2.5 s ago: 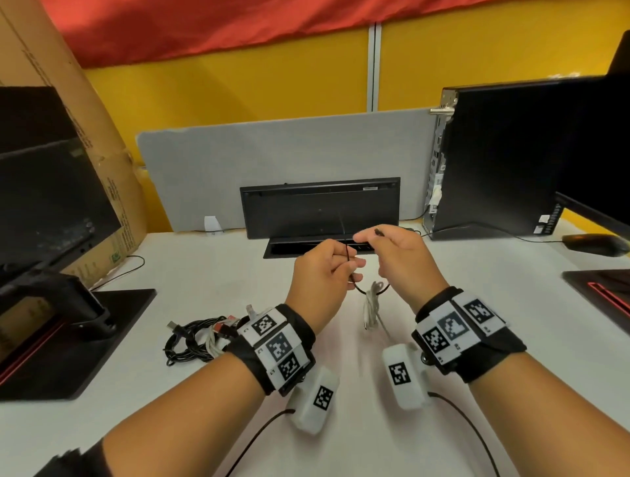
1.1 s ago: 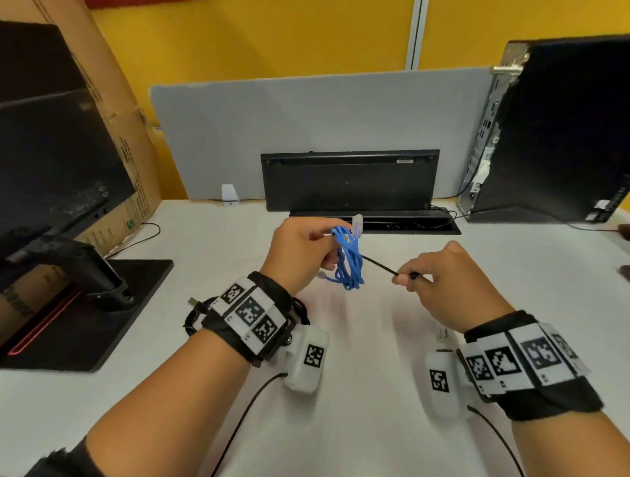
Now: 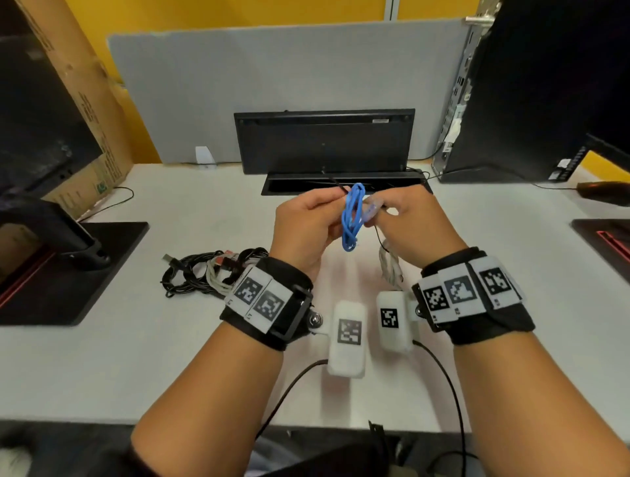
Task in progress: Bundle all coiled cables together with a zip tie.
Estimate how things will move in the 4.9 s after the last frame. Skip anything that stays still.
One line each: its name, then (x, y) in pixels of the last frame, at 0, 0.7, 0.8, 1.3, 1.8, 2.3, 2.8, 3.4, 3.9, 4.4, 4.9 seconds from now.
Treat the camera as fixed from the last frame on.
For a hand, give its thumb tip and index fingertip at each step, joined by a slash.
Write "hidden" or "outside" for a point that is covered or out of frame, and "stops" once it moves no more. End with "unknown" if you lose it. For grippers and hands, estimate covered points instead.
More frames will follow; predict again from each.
black zip tie: (378, 234) (343, 234) (342, 232) (349, 235) (348, 216) (343, 215) (342, 210) (327, 199) (329, 234) (332, 229) (337, 211)
white coiled cable: (390, 266) (375, 262) (372, 260) (380, 267) (394, 278) hidden hidden (389, 284) (368, 256) (364, 262) (364, 261)
blue coiled cable: (352, 216) (350, 262) (349, 265) (356, 266) (367, 272) (368, 275) (375, 278) (357, 275) (355, 271) (346, 281) (348, 281)
black coiled HDMI cable: (248, 261) (248, 261) (248, 261) (248, 261) (259, 267) (272, 229) (334, 215) (336, 219) (340, 259) (334, 263) (327, 263)
left hand: (350, 203)/(351, 194) (324, 191)/(333, 192) (330, 191)/(338, 191) (338, 199)/(343, 194) (250, 255)/(229, 266) (263, 221)/(263, 228) (329, 225)/(328, 214) (327, 209)/(339, 201) (308, 206)/(320, 204) (323, 205)/(330, 198) (315, 219)/(319, 219)
right hand: (371, 207)/(358, 215) (385, 184)/(374, 205) (385, 183)/(369, 202) (345, 212)/(332, 218) (347, 218)/(333, 220) (345, 219)/(333, 228) (360, 218)/(340, 230) (345, 213)/(333, 224) (387, 191)/(359, 199) (342, 209)/(328, 213) (333, 220)/(328, 214)

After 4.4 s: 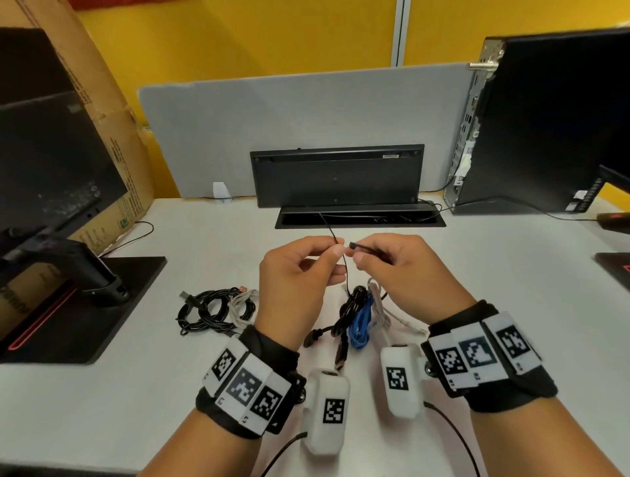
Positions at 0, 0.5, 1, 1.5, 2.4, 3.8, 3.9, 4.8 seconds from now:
black zip tie: (346, 270) (351, 253) (344, 256) (344, 254) (328, 239) (338, 236) (340, 240) (340, 250)
blue coiled cable: (361, 325) (363, 325) (368, 328) (379, 325) (378, 330) (364, 330) stops
black coiled HDMI cable: (349, 313) (345, 313) (347, 318) (361, 315) (357, 317) (347, 325) stops
grey coiled cable: (242, 308) (242, 308) (260, 315) (278, 260) (344, 267) (337, 305) (335, 305) (329, 306)
black coiled cable: (215, 309) (215, 309) (215, 309) (215, 309) (215, 309) (215, 309) (215, 309) (251, 295)
left hand: (337, 247)/(344, 241) (329, 259)/(333, 259) (240, 292)/(229, 287) (267, 248)/(269, 257) (330, 253)/(342, 254) (339, 242)/(344, 237) (340, 245)/(345, 238) (246, 276)/(248, 272)
right hand: (356, 250)/(342, 254) (347, 261)/(342, 256) (345, 264)/(338, 259) (351, 263)/(339, 258) (352, 260)/(331, 263) (338, 257)/(331, 251) (337, 254)/(332, 251) (338, 260)/(332, 253)

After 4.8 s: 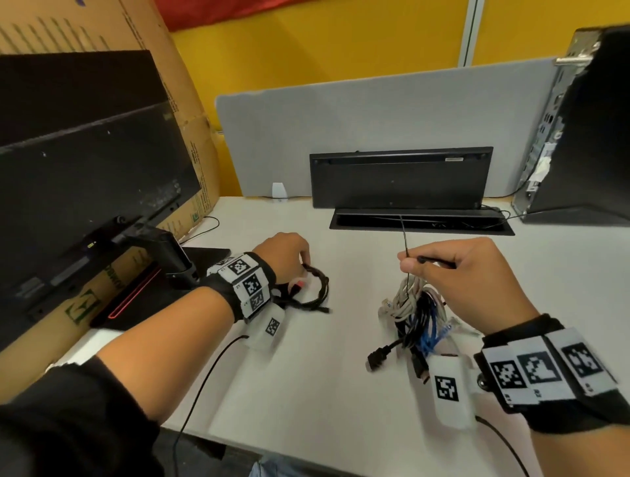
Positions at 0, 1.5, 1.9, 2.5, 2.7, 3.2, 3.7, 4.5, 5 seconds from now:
black zip tie: (407, 251) (398, 232) (431, 254) (389, 253) (403, 251) (416, 240) (412, 243) (410, 242) (436, 256)
blue coiled cable: (432, 334) (440, 329) (440, 331) (423, 325) (434, 325) (444, 335) (444, 335) (450, 334) (455, 332)
black coiled HDMI cable: (419, 325) (422, 321) (423, 324) (409, 322) (418, 324) (427, 323) (426, 325) (430, 326) (434, 326)
black coiled cable: (311, 289) (414, 259) (420, 263) (407, 285) (417, 288) (405, 294) (385, 305) (424, 292) (434, 295)
black coiled cable with red plug: (287, 293) (287, 293) (287, 293) (287, 293) (287, 293) (273, 298) (268, 301) (396, 225) (436, 225)
left hand: (305, 272)/(307, 268) (395, 246)/(402, 243) (398, 239)/(402, 242) (385, 225)/(388, 229) (399, 231)/(402, 232) (385, 242)/(381, 249) (263, 295)/(256, 281) (374, 216)/(363, 218) (409, 232)/(399, 233)
right hand: (403, 260)/(399, 254) (409, 252)/(401, 258) (413, 251)/(407, 266) (435, 244)/(415, 246) (421, 237)/(405, 237) (411, 251)/(406, 243) (410, 255)/(406, 248) (410, 252)/(406, 250) (410, 254)/(404, 253)

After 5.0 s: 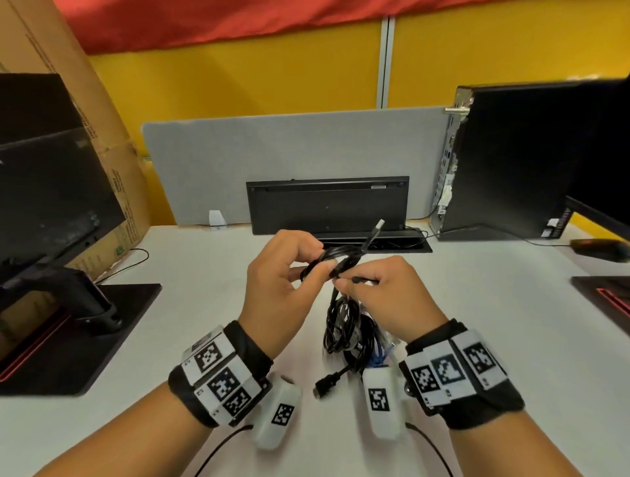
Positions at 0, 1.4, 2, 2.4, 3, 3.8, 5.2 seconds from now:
black zip tie: (359, 279) (327, 268) (378, 277) (378, 275) (373, 280) (370, 275) (361, 225)
white coiled cable: hidden (361, 309) (367, 294) (372, 302) (371, 310) (372, 313) hidden
blue coiled cable: (379, 349) (364, 341) (373, 319) (377, 324) (374, 331) (369, 327) (378, 300)
black coiled HDMI cable: (361, 346) (349, 338) (357, 319) (361, 327) (358, 332) (354, 327) (361, 301)
grey coiled cable: hidden (339, 315) (345, 302) (348, 307) hidden hidden hidden
black coiled cable: (341, 323) (329, 315) (336, 307) (339, 312) (337, 316) (334, 308) (349, 286)
black coiled cable with red plug: (333, 261) (319, 317) (325, 306) (329, 313) (325, 319) (321, 314) (337, 289)
left hand: (331, 260)/(322, 262) (328, 253)/(334, 257) (344, 245)/(353, 250) (349, 250)/(356, 254) (350, 250)/(358, 255) (353, 245)/(361, 244) (351, 260)/(353, 259)
right hand: (337, 279)/(331, 279) (366, 254)/(350, 242) (373, 235)/(366, 228) (371, 239)/(365, 230) (361, 250)/(358, 240) (355, 231)/(364, 247) (374, 166)/(374, 174)

